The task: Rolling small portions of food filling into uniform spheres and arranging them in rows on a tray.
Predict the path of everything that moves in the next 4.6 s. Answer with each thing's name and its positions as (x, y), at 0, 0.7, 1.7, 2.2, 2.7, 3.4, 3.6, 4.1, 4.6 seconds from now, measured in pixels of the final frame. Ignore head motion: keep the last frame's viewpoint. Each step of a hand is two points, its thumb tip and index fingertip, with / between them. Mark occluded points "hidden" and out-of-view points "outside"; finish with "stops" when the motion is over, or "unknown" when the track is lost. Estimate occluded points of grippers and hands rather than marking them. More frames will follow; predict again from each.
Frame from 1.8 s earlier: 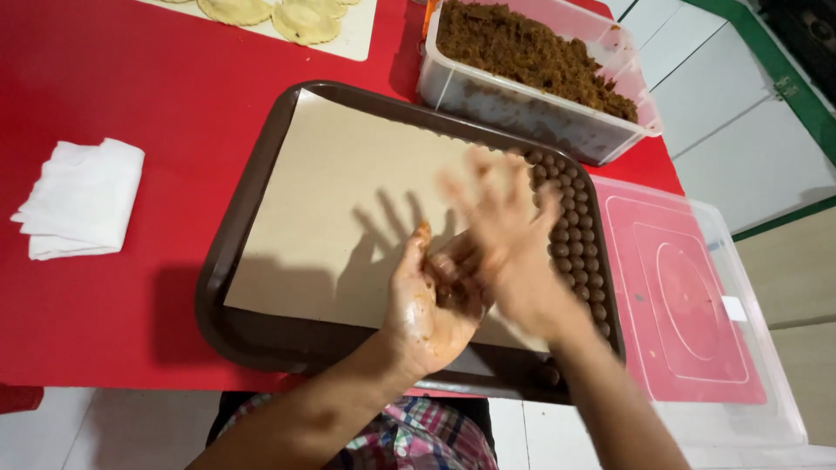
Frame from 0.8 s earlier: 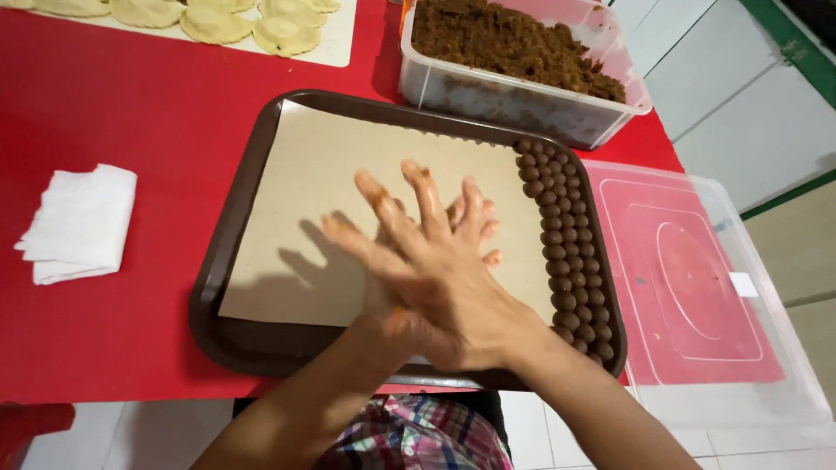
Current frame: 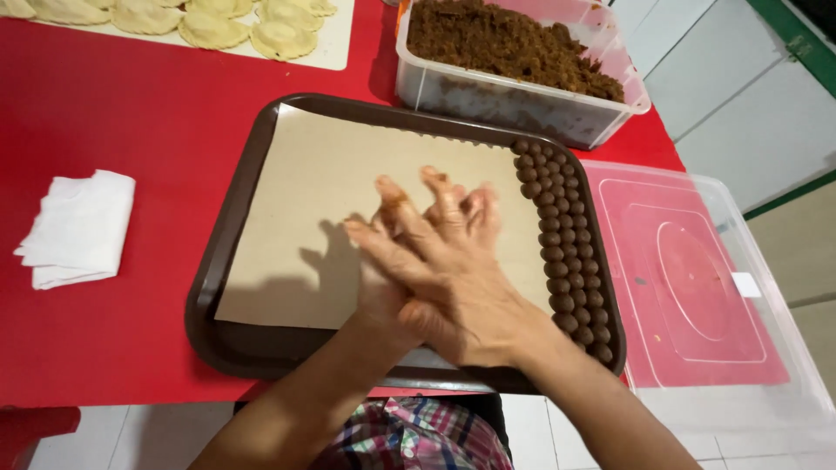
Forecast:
left hand: (396, 204)/(453, 184) (387, 269)/(365, 208) (363, 323)/(341, 222) (388, 252)/(376, 183) (416, 223)/(463, 192) (413, 226)/(453, 187) (435, 237)/(462, 187) (455, 263)/(474, 238) (477, 161)/(502, 188)
right hand: (402, 300)/(362, 211) (390, 246)/(371, 173) (413, 245)/(404, 164) (408, 287)/(372, 201) (418, 280)/(389, 199) (395, 261)/(384, 178) (361, 340)/(343, 230) (427, 262)/(424, 185) (765, 325)/(770, 276)

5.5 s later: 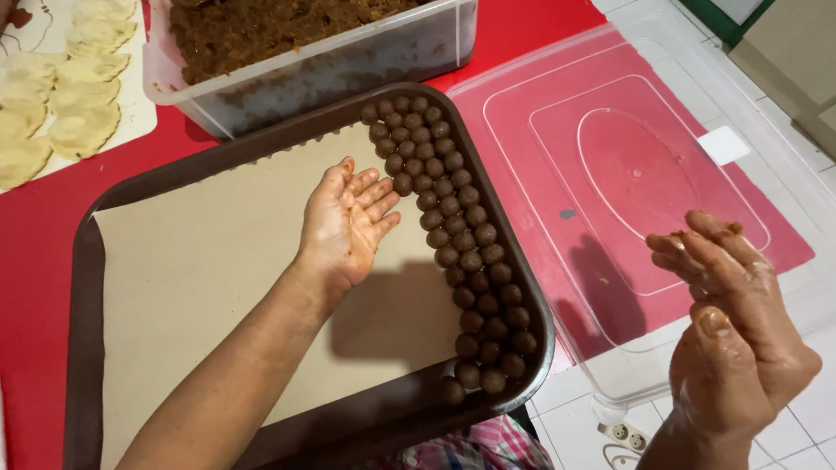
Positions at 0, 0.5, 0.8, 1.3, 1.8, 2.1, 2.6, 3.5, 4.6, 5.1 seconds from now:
brown filling ball: (402, 184) (401, 187) (401, 187) (401, 187) (402, 189) (397, 200) (394, 202) (407, 307) (230, 404) (187, 414)
brown filling ball: (393, 164) (382, 171) (375, 175) (381, 175) (390, 168) stops
left hand: (347, 165)/(379, 169) (382, 184)/(402, 151) (356, 189)/(375, 176) (378, 180)/(378, 161) (409, 201)/(398, 178) (403, 218)/(390, 203) (399, 212)/(398, 201) (395, 311)/(413, 286) (237, 384)/(280, 367) (193, 384)/(231, 396)
right hand: (710, 314)/(701, 239) (713, 318)/(705, 249) (716, 317)/(706, 252) (712, 321)/(701, 257) (715, 324)/(702, 258) (721, 325)/(702, 264) (716, 327)/(704, 262) (415, 332)/(403, 284) (231, 417)/(203, 408) (190, 421)/(169, 411)

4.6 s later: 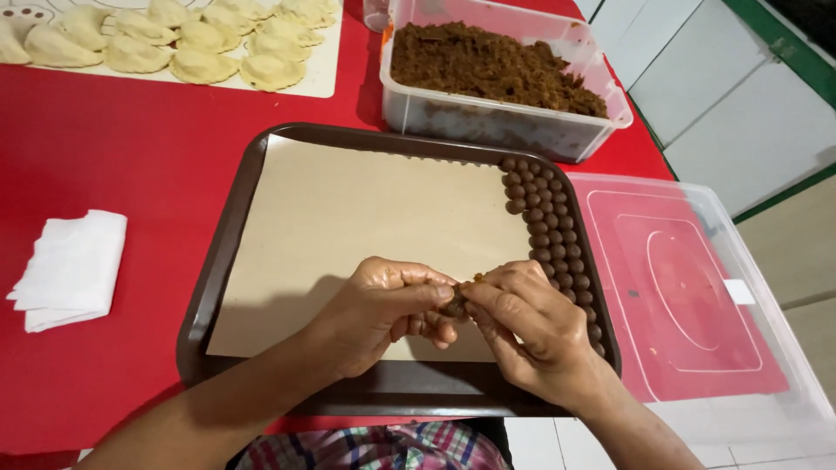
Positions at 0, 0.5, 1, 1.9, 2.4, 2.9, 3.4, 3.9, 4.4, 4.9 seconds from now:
brown filling ball: (453, 303) (426, 296) (411, 288) (282, 240) (321, 263) (361, 287) hidden hidden hidden (385, 301)
left hand: (453, 293)/(464, 299) (427, 278)/(435, 302) (410, 273)/(419, 285) (245, 203)/(292, 181) (226, 335)/(179, 240) (335, 227)/(354, 228) (327, 235)/(361, 201) (337, 227)/(374, 199) (309, 279)/(318, 213) (362, 236)/(381, 251)
right hand: (474, 306)/(464, 291) (440, 298)/(433, 285) (419, 281)/(414, 275) (449, 106)/(462, 109) (287, 226)/(249, 153) (315, 251)/(293, 165) (307, 293)/(272, 206) (300, 334)/(273, 234) (296, 342)/(265, 256) (368, 256)/(350, 180)

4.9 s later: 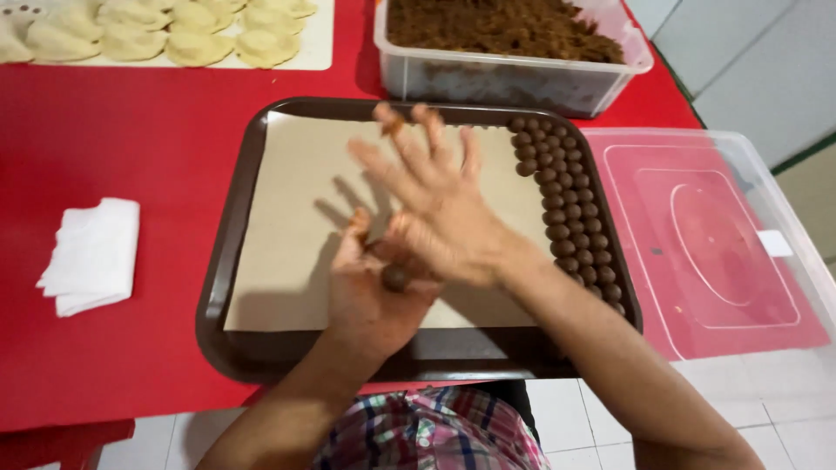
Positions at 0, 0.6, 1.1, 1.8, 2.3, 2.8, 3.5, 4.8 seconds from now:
brown filling ball: (395, 277) (451, 223) (485, 190) (522, 182) (522, 182) (522, 182) (522, 182) hidden
brown filling ball: (525, 168) (525, 168) (525, 168) (525, 168) (510, 168) (503, 167) (522, 165) hidden
left hand: (366, 213)/(386, 226) (387, 247)/(427, 234) (469, 155)/(487, 169) (511, 157)/(508, 158) (489, 172)/(513, 166) (490, 167)/(495, 165) (505, 156)/(504, 155) (320, 197)/(324, 179)
right hand: (372, 232)/(348, 154) (382, 235)/(362, 158) (758, 235)/(750, 200) (744, 262)/(758, 225) (740, 268)/(759, 233) (740, 269)/(757, 236) (745, 274)/(761, 241) (389, 51)/(393, 62)

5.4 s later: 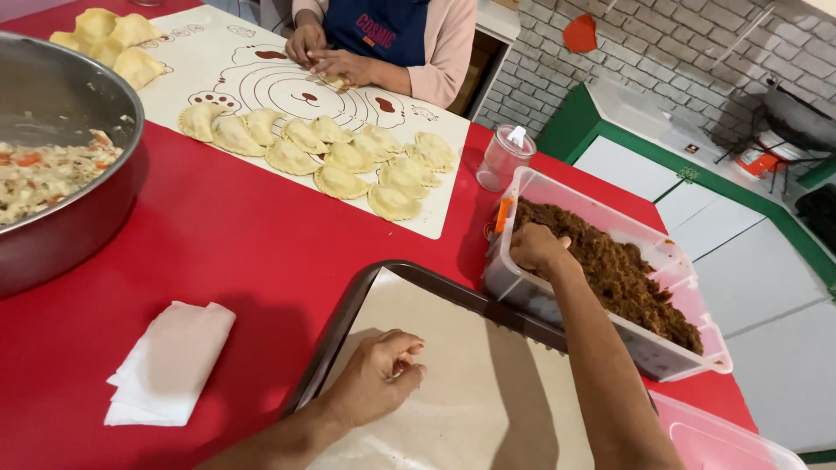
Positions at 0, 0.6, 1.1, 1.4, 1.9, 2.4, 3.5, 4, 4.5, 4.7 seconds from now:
left hand: (421, 368)/(426, 349) (420, 368)/(424, 350) (420, 367)/(423, 353) (418, 366)/(422, 352) (416, 363)/(417, 354) (416, 365)/(416, 355) (417, 366)/(418, 354) (417, 366)/(415, 354) stops
right hand: (519, 256)/(515, 263) (517, 258)/(508, 261) (555, 245)/(550, 239) (560, 252)/(558, 245) (568, 263)/(563, 261) (579, 279)/(574, 274) (589, 287)/(589, 290) (626, 277)/(624, 272) (645, 281)/(643, 275) (590, 287)/(601, 287)

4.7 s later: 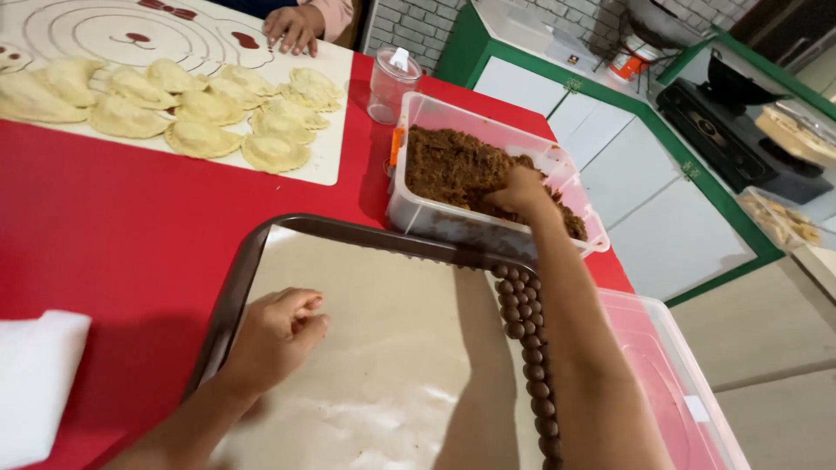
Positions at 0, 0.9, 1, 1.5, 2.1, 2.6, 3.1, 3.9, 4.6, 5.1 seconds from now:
lump of brown filling: hidden hidden hidden (515, 195) (419, 276) (376, 358) (404, 371) (430, 373) stops
left hand: (322, 319)/(320, 302) (323, 318)/(322, 300) (323, 318)/(322, 299) (322, 315)/(320, 302) (321, 262)/(359, 271) (359, 300)/(395, 305) (364, 309)/(417, 303) (423, 335)/(440, 329) (451, 341)/(456, 347) (449, 352)/(441, 348)
right hand: (489, 200)/(499, 198) (501, 198)/(500, 198) (496, 202)/(499, 203) (502, 184)/(500, 183) (435, 274)/(419, 254) (406, 403)/(382, 395) (436, 406)/(423, 382) (447, 384)/(439, 378) (456, 377)/(448, 367) (456, 372)/(444, 367)

